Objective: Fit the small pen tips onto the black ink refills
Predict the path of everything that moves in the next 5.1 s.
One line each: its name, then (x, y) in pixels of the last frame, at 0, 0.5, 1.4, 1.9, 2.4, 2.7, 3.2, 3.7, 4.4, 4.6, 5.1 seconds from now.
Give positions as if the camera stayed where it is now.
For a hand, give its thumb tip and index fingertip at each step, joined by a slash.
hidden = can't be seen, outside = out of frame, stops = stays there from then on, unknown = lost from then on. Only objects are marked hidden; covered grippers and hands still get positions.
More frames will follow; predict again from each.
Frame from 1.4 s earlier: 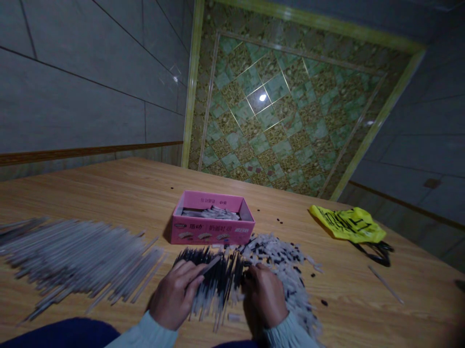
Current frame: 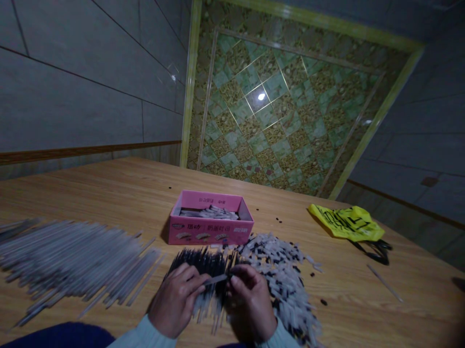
translucent pen barrel: (209, 281) (209, 282) (209, 284) (209, 284) (211, 286) (211, 286) (211, 287) (199, 268) (191, 269) stops
left hand: (202, 286)/(214, 278) (202, 287)/(213, 281) (201, 287)/(212, 284) (199, 287)/(210, 285) (199, 288)/(212, 288) (199, 287)/(210, 289) (199, 288)/(211, 287) (197, 276)/(203, 268) (196, 265)/(190, 262) stops
right hand: (234, 279)/(234, 273) (231, 281)/(230, 277) (232, 282)/(228, 281) (230, 282)/(230, 284) (229, 282)/(231, 295) (231, 281)/(232, 292) (236, 275)/(238, 298) (264, 281)/(263, 283) (266, 287)/(258, 277) (264, 285)/(257, 281) (255, 274)/(250, 268)

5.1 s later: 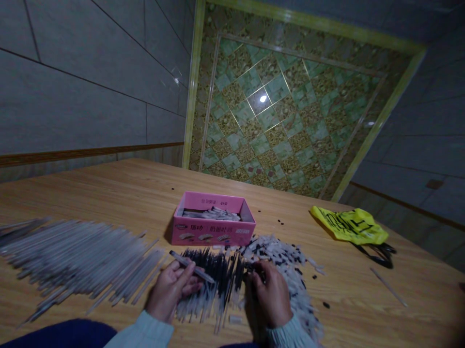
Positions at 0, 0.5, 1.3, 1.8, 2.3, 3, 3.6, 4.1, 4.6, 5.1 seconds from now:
translucent pen barrel: (193, 268) (194, 268) (195, 269) (191, 266) (197, 273) (199, 281) (201, 285) (233, 236) (233, 217) hidden
small translucent pen tip: hidden hidden hidden (220, 287) (221, 288) (222, 295) (224, 299) hidden hidden hidden
left hand: (200, 264)/(190, 263) (200, 264)/(192, 265) (200, 265)/(192, 266) (197, 263)/(189, 263) (204, 267)/(193, 267) (209, 279)/(198, 281) (210, 284)/(201, 284) (177, 259)/(179, 256) (156, 275)/(164, 266) (179, 261)/(182, 253)
right hand: (258, 275)/(252, 269) (262, 283)/(260, 284) (253, 281)/(251, 273) (221, 293)/(221, 285) (222, 291)/(221, 286) (220, 297)/(223, 294) (224, 297)/(227, 299) (243, 244)/(243, 243) (238, 220)/(239, 212) (218, 305)/(212, 298)

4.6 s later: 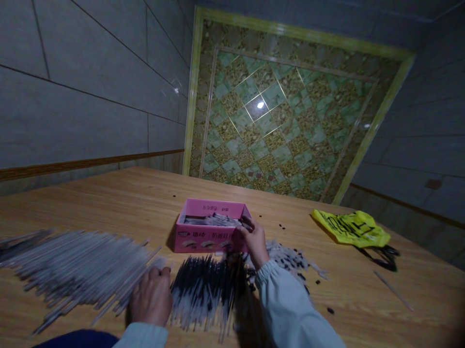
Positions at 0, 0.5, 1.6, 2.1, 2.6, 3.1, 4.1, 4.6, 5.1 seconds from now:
translucent pen barrel: hidden (186, 257) (179, 267) (183, 266) (188, 267) (192, 271) (200, 279) (202, 281) (203, 282)
left hand: (160, 283)/(167, 274) (182, 268)/(185, 261) (180, 270)/(183, 263) (183, 269)/(181, 262) (189, 272)/(189, 267) (193, 273)/(191, 269) (206, 279)/(196, 275) (210, 279)/(199, 277) (212, 282)/(202, 280)
right hand: (239, 226)/(240, 218) (222, 313)/(216, 306) (239, 314)/(237, 321) (236, 312)/(234, 319) (224, 315)/(225, 312) (226, 329)/(220, 327) (227, 293)/(230, 288) (228, 295)/(228, 292) (233, 289)/(228, 306)

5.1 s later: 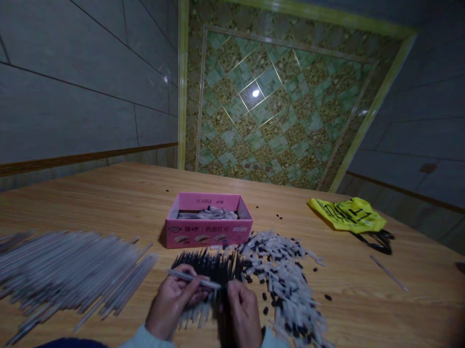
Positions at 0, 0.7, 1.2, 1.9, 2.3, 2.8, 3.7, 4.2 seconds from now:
translucent pen barrel: (195, 279) (195, 279) (195, 281) (192, 273) (192, 274) (192, 277) (205, 307) (204, 309)
small translucent pen tip: hidden hidden hidden hidden hidden (253, 262) (237, 276) (237, 281)
left hand: (204, 278)/(194, 277) (203, 278)/(194, 276) (202, 279)/(195, 275) (200, 271)/(193, 268) (198, 270)/(194, 268) (195, 269)/(198, 263) (207, 301)/(216, 314) (206, 302)/(208, 320)
right hand: (227, 284)/(223, 302) (223, 290)/(220, 299) (223, 289)/(221, 301) (242, 272)/(241, 282) (259, 279)/(244, 270) (254, 266)/(252, 257) (239, 274)/(236, 271) (237, 282)/(235, 278)

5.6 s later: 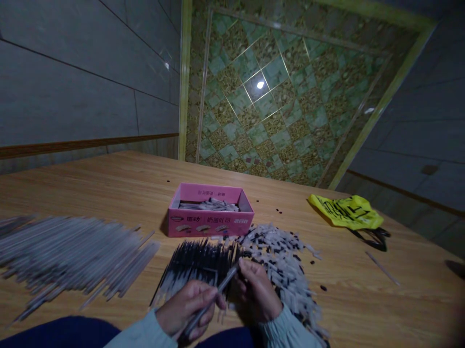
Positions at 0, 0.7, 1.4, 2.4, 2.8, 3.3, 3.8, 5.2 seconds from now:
translucent pen barrel: (209, 301) (210, 307) (234, 210) hidden hidden hidden hidden hidden
translucent pen barrel: hidden hidden hidden (175, 255) (183, 254) (179, 251) (193, 262) (193, 259)
black ink refill: hidden hidden hidden hidden (221, 261) (230, 270) (215, 272) hidden
left hand: (218, 288)/(223, 309) (220, 298)/(224, 318) (176, 251)/(178, 245) (179, 250)/(177, 248) (182, 254)/(181, 250) (177, 253)/(177, 250) (197, 259)/(193, 255) (197, 260)/(192, 258)

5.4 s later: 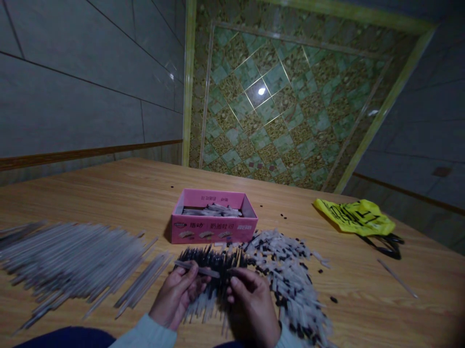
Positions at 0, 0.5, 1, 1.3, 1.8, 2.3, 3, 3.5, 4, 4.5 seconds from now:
left hand: (202, 269)/(196, 266) (206, 270)/(197, 267) (209, 272)/(197, 270) (209, 273)/(199, 272) (208, 272)/(198, 270) (208, 273)/(199, 270) (208, 272)/(200, 268) (206, 270)/(200, 266) (205, 268)/(198, 267) (205, 269)/(205, 270)
right hand: (231, 279)/(230, 274) (226, 285)/(230, 281) (228, 286)/(228, 284) (229, 283)/(228, 291) (231, 282)/(230, 298) (225, 286)/(226, 293) (227, 282)/(227, 304) (275, 278)/(279, 280) (230, 279)/(228, 275) (237, 274)/(237, 270)

